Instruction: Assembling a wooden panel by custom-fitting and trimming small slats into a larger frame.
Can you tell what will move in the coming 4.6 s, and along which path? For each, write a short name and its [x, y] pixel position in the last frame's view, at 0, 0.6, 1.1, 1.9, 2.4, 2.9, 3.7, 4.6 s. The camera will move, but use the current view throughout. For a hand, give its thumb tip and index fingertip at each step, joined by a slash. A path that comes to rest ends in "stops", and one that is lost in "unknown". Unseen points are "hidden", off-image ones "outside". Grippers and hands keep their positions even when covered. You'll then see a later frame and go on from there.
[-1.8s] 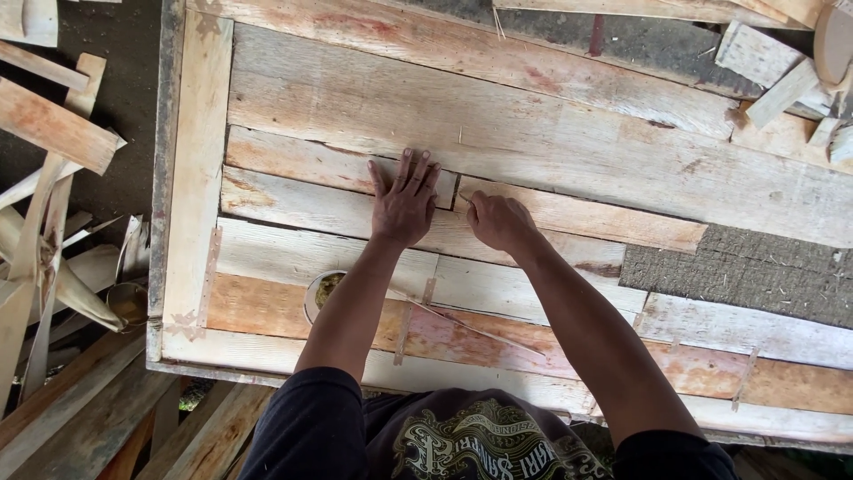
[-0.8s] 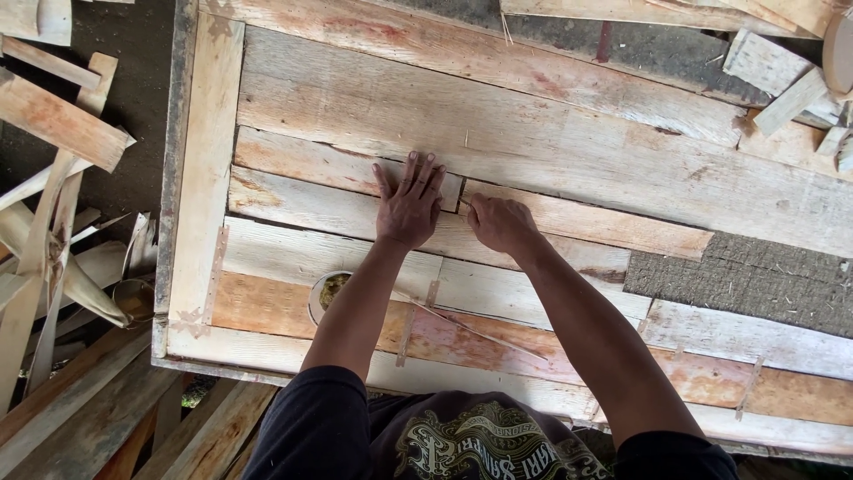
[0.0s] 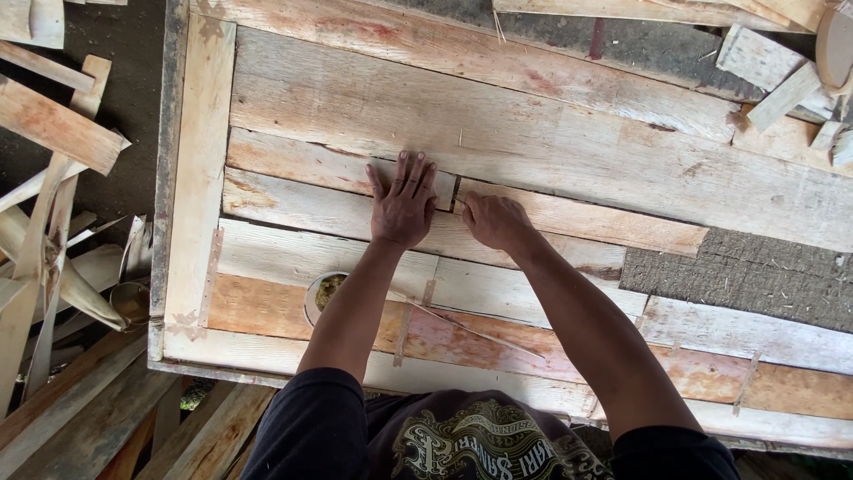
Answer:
red utility knife: [464, 203] [460, 201] [458, 200] [600, 214] [594, 218] [592, 218] [590, 226] [647, 291]
peach-colored wood slat: [582, 220] [582, 220] [582, 220] [595, 220] [602, 222] [601, 221] [598, 221] [591, 220]
left hand: [432, 198]/[435, 164] [432, 198]/[433, 163] [432, 198]/[432, 164] [497, 226]/[506, 184] [521, 226]/[537, 196] [518, 222]/[533, 198] stops
right hand: [465, 207]/[474, 210] [463, 206]/[472, 211] [462, 204]/[471, 209] [582, 245]/[603, 204] [589, 243]/[593, 208] [587, 242]/[591, 208] [587, 240]/[589, 208] [664, 268]/[684, 260]

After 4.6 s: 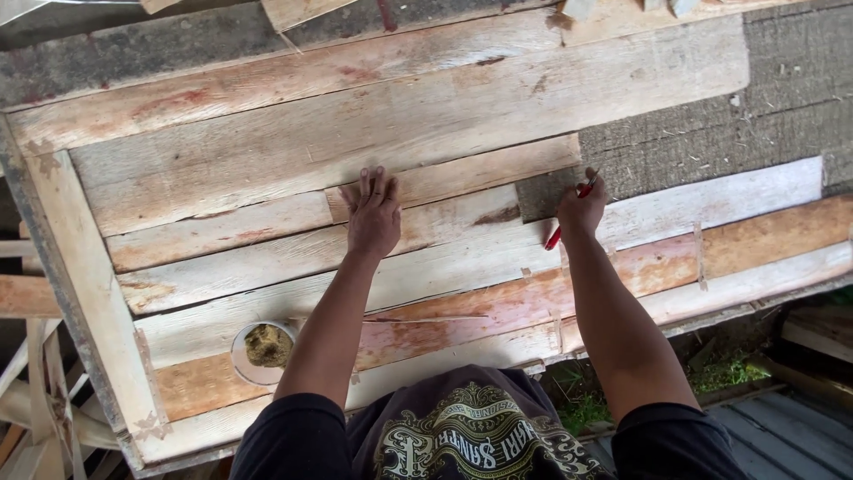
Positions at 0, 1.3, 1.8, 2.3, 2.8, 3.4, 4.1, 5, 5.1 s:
red utility knife: [568, 216] [590, 173] [561, 207] [532, 214] [542, 217] [397, 315] [421, 304] [632, 199] [643, 183]
plastic cup with brownish wad: [265, 351] [265, 351] [265, 351] [265, 351] [265, 351] [268, 337] [300, 315] [573, 185] [583, 164]
long thin wood sliver: [400, 319] [400, 319] [400, 319] [400, 319] [400, 319] [362, 324] [396, 296] [619, 196] [646, 155]
left hand: [397, 208]/[396, 179] [470, 193]/[469, 164] [497, 211]/[485, 174] [497, 223]/[484, 189] [482, 233]/[473, 204] [338, 342]/[319, 340] [334, 333]/[332, 330] [580, 209]/[587, 217] [590, 188]/[594, 197]
right hand: [573, 187]/[588, 171] [579, 163]/[585, 158] [547, 211]/[552, 194] [520, 228]/[528, 207] [528, 233]/[540, 217] [398, 325]/[399, 309] [422, 312]/[424, 306] [627, 175]/[623, 174] [644, 148]/[641, 150]

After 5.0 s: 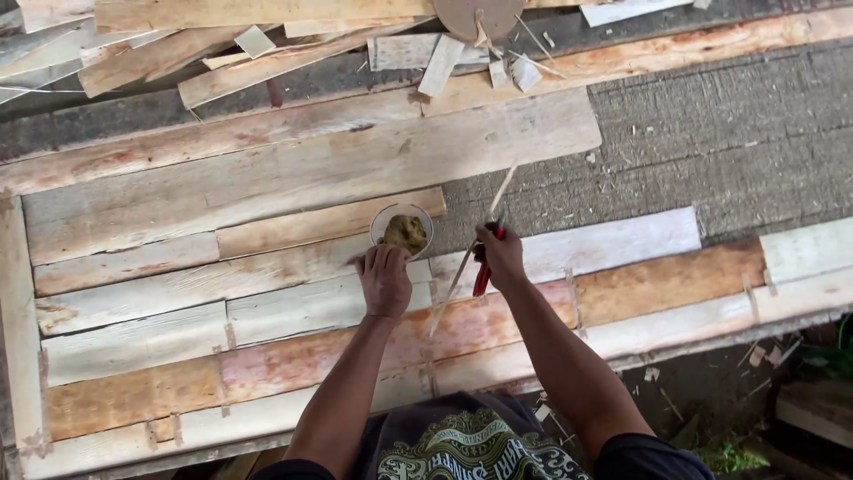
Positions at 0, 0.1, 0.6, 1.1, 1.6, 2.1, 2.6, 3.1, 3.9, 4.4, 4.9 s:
red utility knife: [490, 251] [496, 237] [477, 110] [503, 88] [497, 83] [519, 84] [496, 98] [464, 107] [399, 151] [429, 269] [401, 290]
plastic cup with brownish wad: [401, 231] [404, 213] [361, 83] [337, 74] stops
long thin wood sliver: [473, 247] [490, 210] [492, 43] [433, 3] [433, 3] [433, 3] [433, 3] [433, 3] [433, 3] hidden hidden
pale rectangular wood offcut: [441, 65] [441, 65] [441, 65] [441, 65] [409, 63] [406, 51] [406, 51] [406, 51] [406, 51] [406, 51] hidden
small pale wood scrap: [497, 75] [497, 75] [485, 73] [473, 71] [483, 55] [509, 6] [509, 6] [509, 6] [509, 6] hidden hidden
small white wood scrap: [525, 73] [525, 73] [525, 73] [493, 69] [507, 38] [523, 2] [523, 2] [523, 2] [523, 2] hidden hidden
left hand: [402, 250]/[408, 258] [408, 232]/[411, 239] [365, 102]/[371, 109] [365, 90]/[356, 76] [438, 118]/[434, 97] [452, 110]/[449, 83] [448, 106]/[443, 83] [447, 118]/[444, 93] [365, 204]/[360, 214] [334, 322]/[322, 307] [347, 293]/[333, 262]
right hand: [478, 228]/[483, 229] [488, 204]/[493, 207] [478, 54]/[485, 61] [465, 89]/[507, 52] [487, 80]/[498, 60] [516, 76]/[523, 69] [499, 78]/[498, 74] [464, 92]/[457, 67] [397, 150]/[396, 134] [415, 272]/[419, 268] [384, 291]/[382, 266]

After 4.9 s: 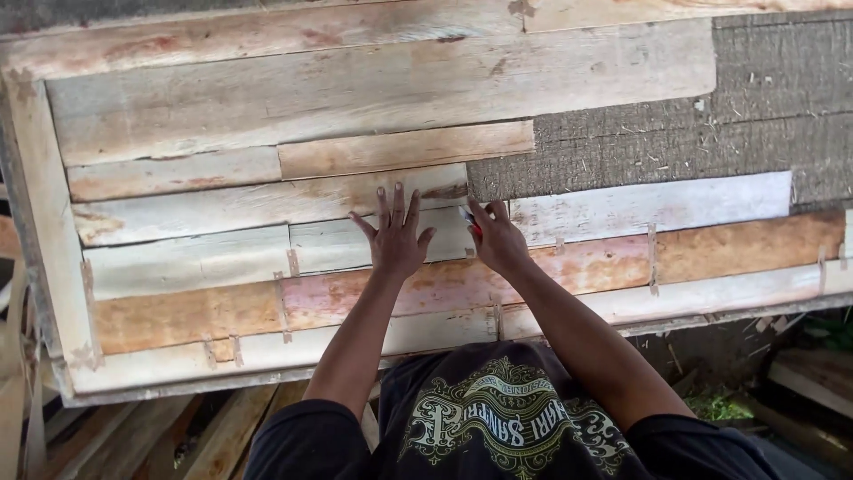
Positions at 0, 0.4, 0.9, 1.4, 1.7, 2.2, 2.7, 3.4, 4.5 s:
red utility knife: [473, 227] [466, 223] [477, 221] [521, 286] [525, 287] [539, 302] [539, 302] [539, 302] [577, 261]
left hand: [429, 228]/[417, 191] [422, 212]/[414, 181] [422, 212]/[409, 178] [456, 283]/[447, 248] [458, 282]/[446, 247] [501, 280]/[490, 244] [558, 263]/[535, 233] [554, 259]/[539, 240] [526, 291]/[502, 282]
right hand: [472, 228]/[471, 201] [466, 226]/[463, 194] [474, 236]/[479, 202] [513, 297]/[522, 268] [522, 299]/[532, 270] [563, 296]/[582, 259] [617, 248]/[626, 211] [603, 273]/[607, 240] [597, 301]/[602, 292]

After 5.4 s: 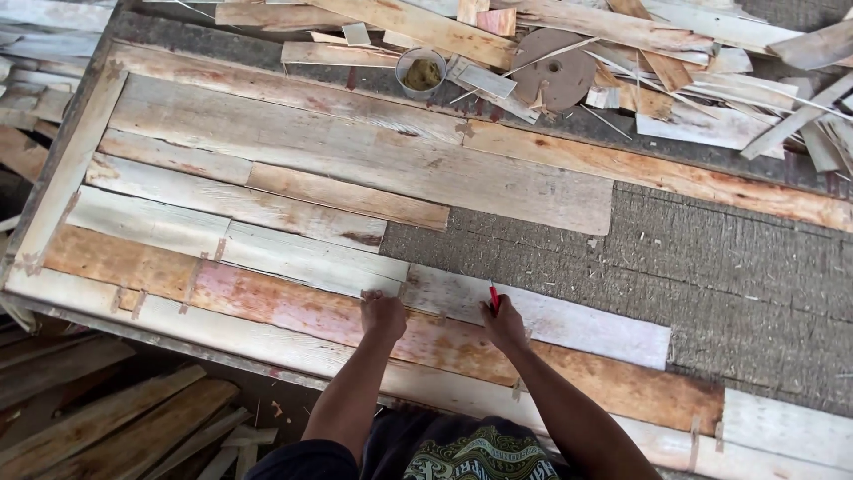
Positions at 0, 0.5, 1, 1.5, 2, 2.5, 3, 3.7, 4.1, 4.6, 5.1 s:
red utility knife: [494, 299] [490, 290] [499, 291] [501, 289] [478, 186] [447, 110] [440, 55] [429, 50] [429, 103] [440, 115] [444, 116]
plastic cup with brownish wad: [421, 72] [421, 72] [421, 72] [421, 72] [421, 72] [421, 72] [421, 72] [421, 72] [395, 91] [407, 99] [415, 102]
long yellowish wood slat: [413, 23] [413, 23] [413, 23] [413, 23] [413, 23] [413, 23] [413, 23] outside outside stops
left hand: [398, 313]/[389, 307] [398, 307]/[391, 304] [405, 307]/[401, 313] [407, 296]/[390, 301] [365, 163]/[367, 164] [362, 80]/[358, 80] [352, 40]/[360, 57] [349, 43]/[357, 55] [357, 72]/[354, 63] [375, 52]/[361, 35] [371, 55]/[371, 55]
right hand: [481, 304]/[493, 306] [483, 294]/[493, 297] [486, 296]/[500, 300] [482, 290]/[497, 298] [454, 181]/[465, 182] [417, 103]/[426, 102] [426, 54]/[433, 20] [427, 44]/[430, 33] [400, 85]/[408, 88] [415, 84]/[421, 97] [418, 88]/[425, 95]

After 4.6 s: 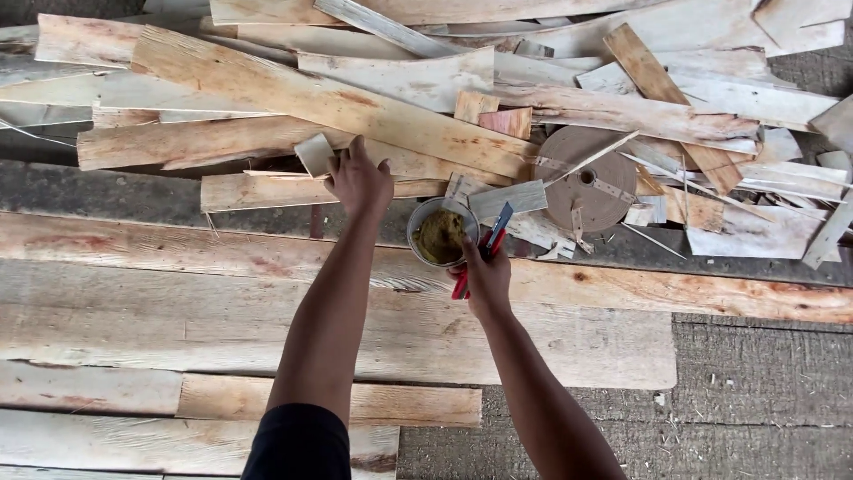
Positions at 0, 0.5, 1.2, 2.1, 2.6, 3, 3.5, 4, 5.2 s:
red utility knife: [488, 245] [494, 247] [505, 316] outside outside outside outside outside outside
plastic cup with brownish wad: [443, 232] [449, 227] [463, 225] [463, 225] [463, 225] [463, 225] hidden hidden hidden
short tan slat with brown streak: [433, 165] [425, 165] [337, 269] [526, 464] [532, 479] [527, 472] [525, 471] [523, 474] [521, 466]
left hand: [386, 165]/[361, 142] [375, 161]/[374, 158] [244, 326]/[244, 319] [443, 474]/[441, 448] outside/[445, 469] outside/[451, 471] outside/[450, 467] outside/[447, 465] outside/[443, 459]
right hand: [469, 236]/[475, 248] [473, 239]/[481, 244] [481, 303]/[492, 301] outside outside outside outside outside outside

